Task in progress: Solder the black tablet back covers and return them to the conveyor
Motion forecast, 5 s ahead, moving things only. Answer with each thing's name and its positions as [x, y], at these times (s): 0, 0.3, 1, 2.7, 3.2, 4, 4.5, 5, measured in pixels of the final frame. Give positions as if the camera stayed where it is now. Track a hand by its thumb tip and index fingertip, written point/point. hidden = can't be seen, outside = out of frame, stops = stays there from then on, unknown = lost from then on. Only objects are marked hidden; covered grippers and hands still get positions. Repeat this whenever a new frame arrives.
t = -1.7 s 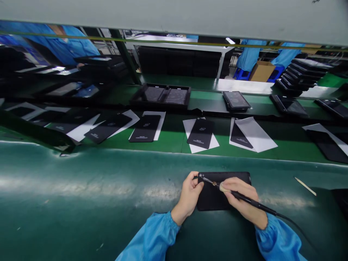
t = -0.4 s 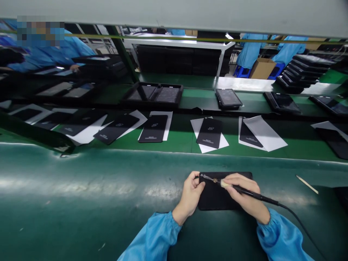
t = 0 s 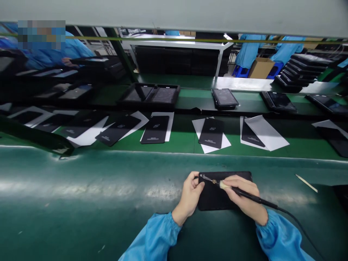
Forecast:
soldering iron: [241, 191] [242, 199] [239, 203] hidden [313, 150] [255, 190] [240, 197] [239, 195]
black tablet back cover: [225, 190] [225, 189] [225, 189] [317, 138] stops
black tablet back cover: [251, 133] [251, 133] [251, 133] hidden [265, 146] [226, 189] stops
left hand: [208, 182]/[203, 179] [208, 181]/[203, 177] [209, 182]/[203, 177] [210, 179]/[208, 176] [207, 176]/[206, 172] [208, 181]/[203, 175] stops
right hand: [227, 188]/[223, 186] [230, 190]/[227, 191] [228, 193]/[225, 193] unknown

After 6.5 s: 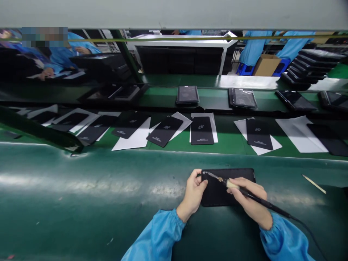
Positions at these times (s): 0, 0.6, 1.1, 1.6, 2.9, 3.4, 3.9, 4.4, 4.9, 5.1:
soldering iron: [246, 192] [243, 198] [250, 186] [255, 176] [290, 137] [306, 161] [279, 189] [247, 200] [244, 199] [244, 196]
black tablet back cover: [228, 187] [228, 187] [225, 193] [233, 193] [330, 142] stops
black tablet back cover: [259, 133] [259, 133] [259, 133] [259, 133] [294, 126] [267, 162] [255, 212] [226, 198] [224, 192] [226, 190]
left hand: [211, 180]/[206, 175] [211, 180]/[206, 175] [210, 184]/[203, 177] [216, 188]/[210, 179] [213, 179]/[211, 176] [207, 174]/[205, 167] [214, 180]/[208, 173] [213, 182]/[207, 177] stops

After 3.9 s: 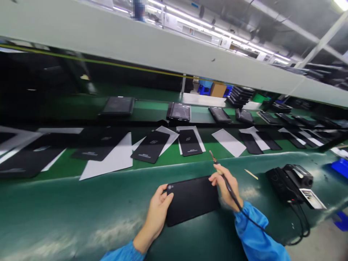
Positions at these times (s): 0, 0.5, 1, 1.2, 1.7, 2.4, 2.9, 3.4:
soldering iron: [227, 184] [205, 202] [203, 202] [204, 200] [204, 193] [204, 193] [206, 198] [205, 200]
black tablet back cover: [192, 199] [175, 198] [174, 193] [176, 191] [175, 191] [177, 187] stops
right hand: [217, 176]/[214, 168] [195, 202]/[190, 200] [193, 203]/[187, 201] [194, 201]/[188, 199] [193, 194]/[188, 193] [192, 195]/[188, 194] [196, 196]/[193, 195] [194, 198]/[191, 198]

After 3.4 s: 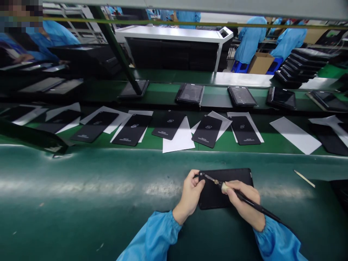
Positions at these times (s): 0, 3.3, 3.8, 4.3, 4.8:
black tablet back cover: [226, 188] hidden hidden hidden [310, 139]
black tablet back cover: [245, 130] hidden [218, 177] [224, 190] [225, 186]

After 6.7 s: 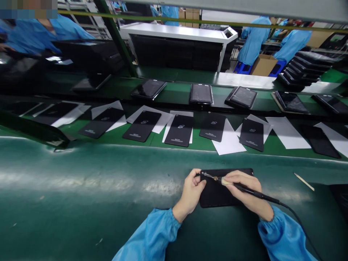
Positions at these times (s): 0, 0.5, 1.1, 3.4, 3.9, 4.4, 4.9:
soldering iron: [243, 188] [247, 200] [245, 201] [313, 160] [269, 176] [246, 193] [240, 193]
black tablet back cover: [227, 188] [227, 186] [228, 186] [324, 140] stops
black tablet back cover: [252, 134] [252, 134] [252, 134] [267, 149] [233, 187] [226, 187] [224, 187]
left hand: [209, 181]/[204, 176] [210, 180]/[204, 176] [211, 180]/[204, 175] [206, 172]/[205, 168] [210, 178]/[206, 168] [209, 179]/[204, 174] [208, 179]/[204, 174]
right hand: [228, 185]/[224, 184] [234, 190]/[230, 191] [231, 190]/[226, 190] [304, 149]/[297, 152] [255, 167]/[253, 156] [233, 188]/[230, 185] [229, 189]/[225, 186]

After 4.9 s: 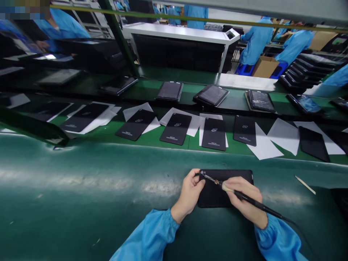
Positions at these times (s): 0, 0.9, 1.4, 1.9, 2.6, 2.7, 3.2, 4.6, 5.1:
soldering iron: [241, 195] [244, 189] [244, 190] [242, 191] [244, 199] [245, 199] [258, 194] [278, 138] [272, 144]
black tablet back cover: [225, 188] [226, 189] [226, 189] [226, 189] [226, 189] [226, 189] [226, 188] [310, 141] [310, 141]
right hand: [229, 191]/[225, 188] [230, 186]/[226, 183] [231, 187]/[227, 184] [229, 187]/[225, 184] [231, 189]/[228, 189] [230, 189]/[228, 189] [243, 187]/[241, 178] [268, 137]/[273, 136] [263, 141]/[266, 140]

